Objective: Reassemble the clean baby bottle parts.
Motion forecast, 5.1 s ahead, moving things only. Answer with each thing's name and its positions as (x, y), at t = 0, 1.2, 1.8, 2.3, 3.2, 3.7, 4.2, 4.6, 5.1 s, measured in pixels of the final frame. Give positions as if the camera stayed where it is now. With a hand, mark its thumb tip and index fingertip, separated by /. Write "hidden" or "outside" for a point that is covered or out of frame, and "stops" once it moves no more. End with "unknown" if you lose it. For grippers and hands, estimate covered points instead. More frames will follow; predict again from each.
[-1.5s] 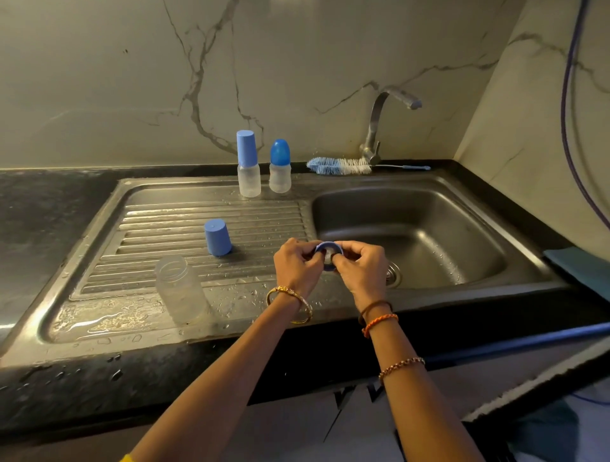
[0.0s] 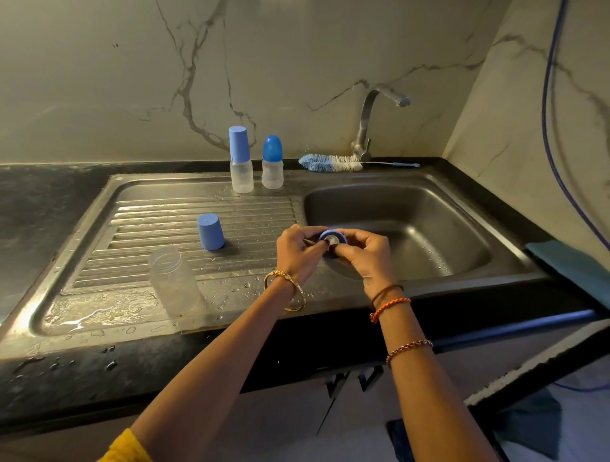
blue screw collar with clear nipple: (332, 241) (339, 248) (351, 243) (300, 224) (164, 253) stops
left hand: (326, 242)/(330, 228) (344, 248)/(351, 236) (321, 229)/(322, 230) (294, 217)/(296, 209) (188, 288)/(183, 261) (192, 289)/(181, 266) (191, 291)/(181, 266) (196, 289)/(181, 267) (189, 290)/(179, 269)
right hand: (330, 248)/(330, 233) (341, 244)/(338, 242) (363, 244)/(358, 242) (303, 218)/(303, 210) (152, 251)/(160, 238) (142, 268)/(167, 233) (157, 262)/(175, 227) (134, 275)/(167, 231) (150, 266)/(177, 246)

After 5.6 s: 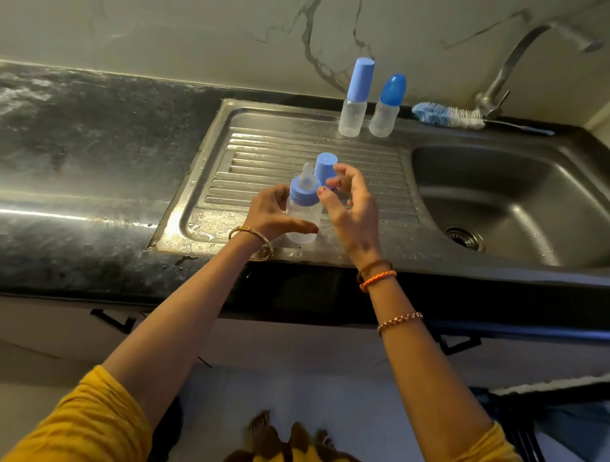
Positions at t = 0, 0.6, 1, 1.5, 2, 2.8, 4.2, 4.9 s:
clear baby bottle body: (303, 219) (302, 218) (303, 218) (304, 221) (305, 219) (318, 207) (462, 177) (484, 173)
blue screw collar with clear nipple: (305, 188) (305, 187) (305, 186) (306, 189) (307, 187) (317, 175) (468, 179) (488, 177)
light blue bottle cap: (326, 167) (326, 167) (326, 167) (326, 167) (326, 167) (381, 188) (526, 178) (539, 181)
left hand: (324, 225)/(306, 202) (323, 228)/(303, 203) (324, 230)/(304, 203) (321, 232)/(302, 205) (316, 233)/(300, 205) (333, 219)/(316, 188) (454, 196)/(455, 160) (469, 182)/(479, 152)
right hand: (321, 186)/(329, 168) (302, 199)/(304, 175) (295, 202)/(301, 183) (288, 207)/(308, 178) (291, 197)/(306, 193) (375, 187)/(371, 169) (511, 192)/(530, 165) (513, 198)/(536, 165)

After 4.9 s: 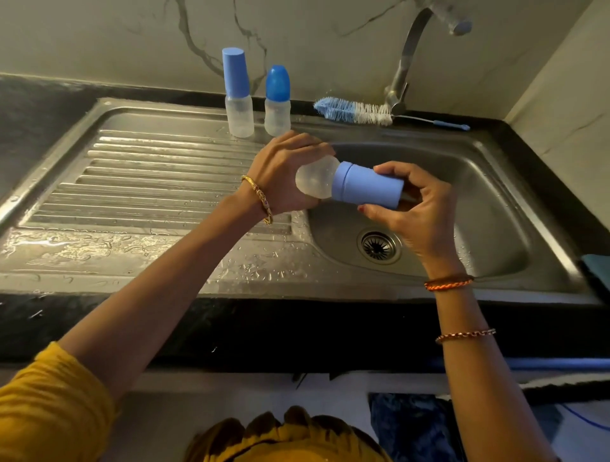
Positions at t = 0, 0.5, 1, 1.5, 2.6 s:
clear baby bottle body: (315, 178) (324, 176) (305, 169) (210, 100) (199, 114)
light blue bottle cap: (373, 187) (375, 182) (343, 143) (189, 27) (188, 68)
left hand: (320, 187)/(326, 152) (333, 186)/(333, 156) (322, 189)/(307, 145) (218, 81)/(215, 81) (200, 104)/(194, 95)
right hand: (357, 206)/(375, 167) (356, 193)/(379, 165) (366, 134)/(359, 138) (231, 118)/(231, 97) (213, 126)/(211, 112)

